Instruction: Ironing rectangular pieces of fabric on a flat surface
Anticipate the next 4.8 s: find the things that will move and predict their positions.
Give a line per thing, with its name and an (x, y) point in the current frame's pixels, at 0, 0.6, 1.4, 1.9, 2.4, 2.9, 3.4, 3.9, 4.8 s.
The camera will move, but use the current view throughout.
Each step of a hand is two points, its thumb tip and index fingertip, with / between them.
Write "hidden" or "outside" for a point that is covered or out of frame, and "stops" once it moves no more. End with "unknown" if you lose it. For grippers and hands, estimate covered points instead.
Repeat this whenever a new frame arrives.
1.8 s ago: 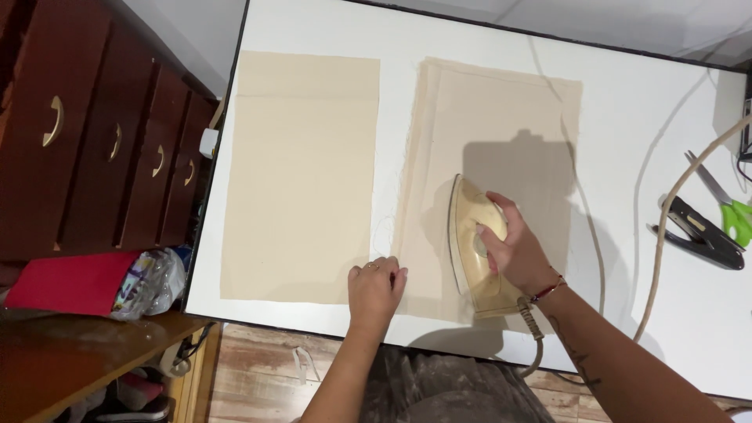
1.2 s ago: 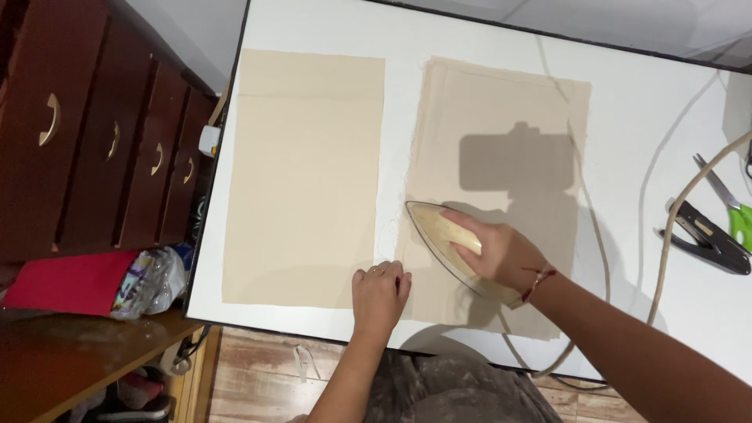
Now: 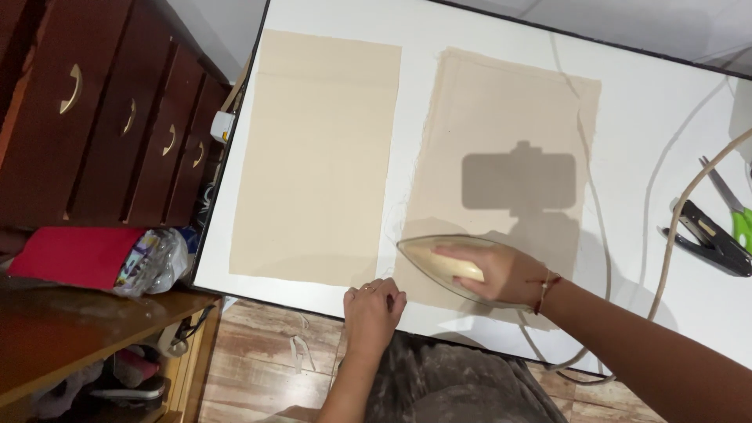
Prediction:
cream electric clothes iron: (461, 268) (472, 251) (471, 268) (459, 280) (459, 280) (454, 283) (463, 288) (471, 280) (509, 223)
left hand: (399, 294)/(392, 304) (377, 291)/(371, 306) (479, 254)/(480, 237) (480, 282)/(475, 272) (475, 281)/(474, 273) (476, 278)/(475, 275) (478, 282)/(475, 280) (477, 263)/(480, 264) (404, 304)/(408, 301)
right hand: (455, 282)/(436, 249) (464, 244)/(455, 206) (442, 286)/(454, 270) (438, 299)/(449, 287) (440, 292)/(449, 285) (426, 291)/(433, 288) (431, 300)/(447, 303) (436, 292)/(452, 287) (490, 211)/(492, 186)

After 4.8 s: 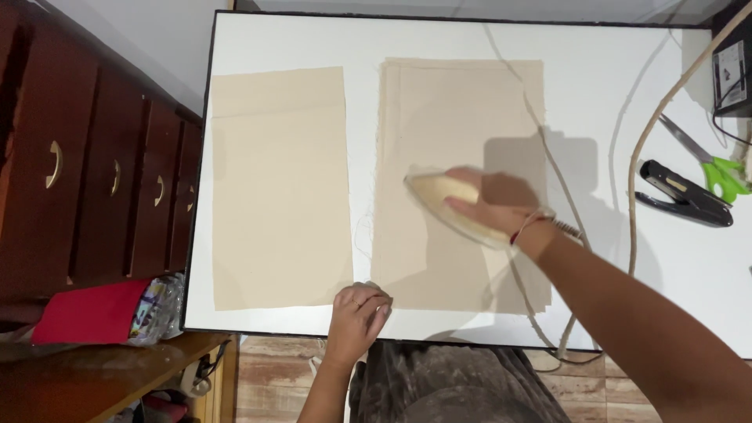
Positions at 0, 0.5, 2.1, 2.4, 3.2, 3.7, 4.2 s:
cream electric clothes iron: (468, 209) (437, 241) (414, 79) (414, 94) (439, 220) (483, 143) (499, 89)
left hand: (385, 306)/(388, 302) (387, 306)/(389, 302) (349, 324)/(345, 331) (384, 314)/(390, 319) (379, 312)/(379, 312) (379, 314)/(380, 315) (362, 318)/(348, 328)
right hand: (445, 201)/(446, 175) (413, 254)/(403, 228) (393, 53)/(405, 41) (393, 74)/(401, 55) (416, 232)/(409, 206) (463, 129)/(470, 110) (489, 62)/(493, 53)

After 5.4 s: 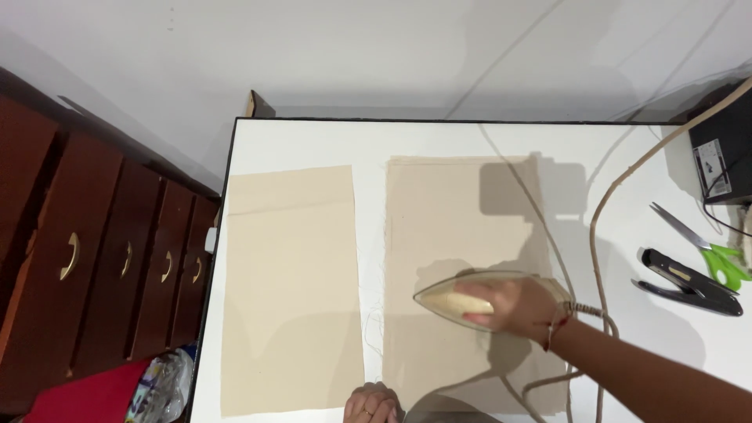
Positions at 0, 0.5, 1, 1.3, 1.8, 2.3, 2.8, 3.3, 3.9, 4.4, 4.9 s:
cream electric clothes iron: (482, 301) (440, 208) (431, 220) (432, 265) (434, 334) (478, 400) (512, 318) (497, 278) (448, 392) (532, 380) (724, 415)
light beige fabric rectangle: (293, 286) (293, 286) (293, 286) (293, 286) (293, 286) (293, 286) (293, 286) (293, 286) (293, 286) (289, 291) (315, 247)
left hand: (395, 383)/(394, 399) (364, 419)/outside (389, 401)/(393, 405) (391, 410)/(395, 412) (382, 420)/(379, 402) outside/(363, 395) (395, 414)/(397, 404) (390, 414)/(393, 410) (339, 400)/(340, 379) (336, 400)/(334, 375) (320, 334)/(329, 279)
right hand: (461, 314)/(450, 288) (423, 200)/(428, 176) (411, 213)/(412, 190) (413, 266)/(410, 238) (410, 346)/(399, 320) outside/(442, 398) (500, 312)/(495, 283) (478, 263)/(485, 240) outside/(410, 391) (530, 389)/(522, 347) (750, 419)/outside

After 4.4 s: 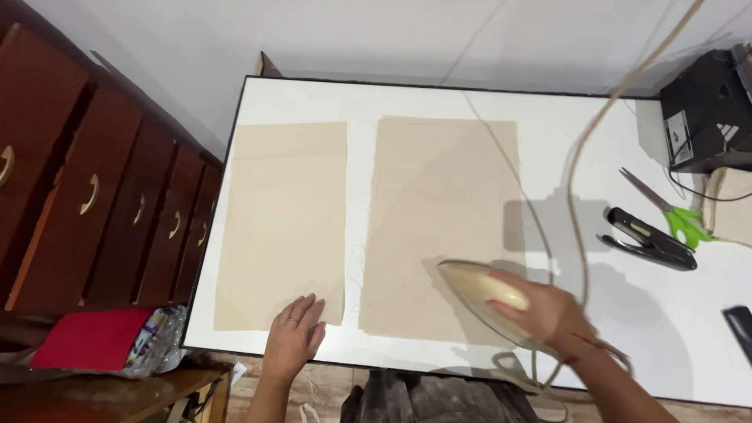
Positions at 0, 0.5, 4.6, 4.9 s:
cream electric clothes iron: (496, 300) (658, 318) hidden (585, 245)
light beige fabric rectangle: (286, 223) (309, 173) (446, 216) (454, 215)
left hand: (322, 325)/(322, 302) (307, 240)/(318, 191) (528, 326)/(528, 293) (484, 311)/(484, 296)
right hand: (493, 305)/(490, 273) (677, 318)/(702, 286) outside (593, 251)/(602, 210)

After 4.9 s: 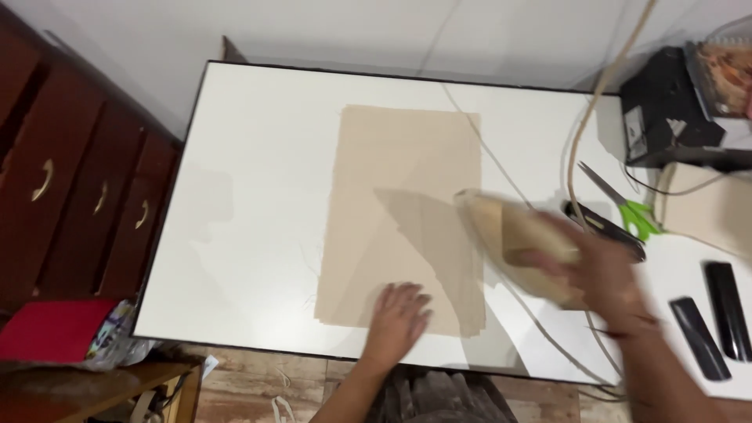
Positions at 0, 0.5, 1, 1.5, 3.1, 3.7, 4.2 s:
cream electric clothes iron: (526, 249) (427, 244) (405, 167) (393, 153) (415, 186) (432, 117) (428, 205)
left hand: (430, 315)/(431, 299) (361, 313)/(363, 298) (358, 313)/(362, 301) (355, 312)/(365, 303) (330, 318)/(333, 334) (321, 326)/(329, 339) (340, 310)/(353, 319)
right hand: (532, 256)/(545, 213) (410, 246)/(407, 220) (389, 160)/(393, 144) (382, 158)/(373, 141) (401, 188)/(398, 168) (415, 97)/(429, 86) (411, 211)/(405, 190)

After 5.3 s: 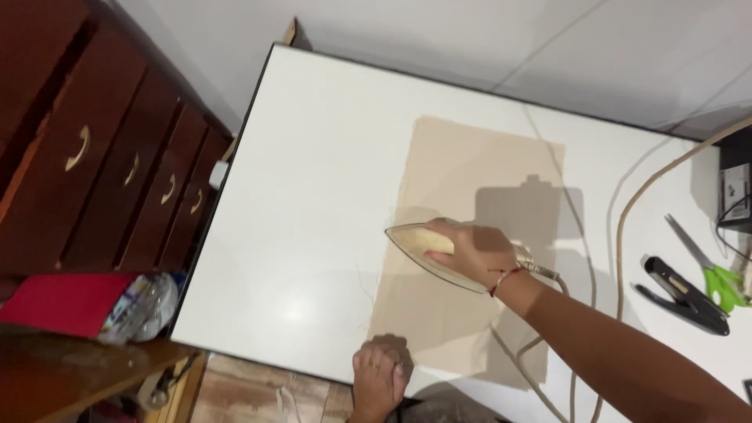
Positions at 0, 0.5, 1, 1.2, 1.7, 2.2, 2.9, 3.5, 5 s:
cream electric clothes iron: (449, 253) (447, 328) (457, 294) (479, 254) (474, 344) (517, 280) (517, 305) (519, 306) (469, 155)
left hand: (398, 365)/(397, 358) (325, 372)/(335, 366) (340, 369)/(352, 358) (339, 369)/(352, 363) (350, 347)/(363, 344) (380, 336)/(381, 319) stops
right hand: (428, 255)/(427, 224) (418, 348)/(414, 318) (438, 300)/(432, 268) (460, 244)/(472, 218) (442, 358)/(435, 328) (498, 274)/(502, 246) (487, 306)/(484, 276) (492, 311)/(482, 287) (451, 134)/(459, 119)

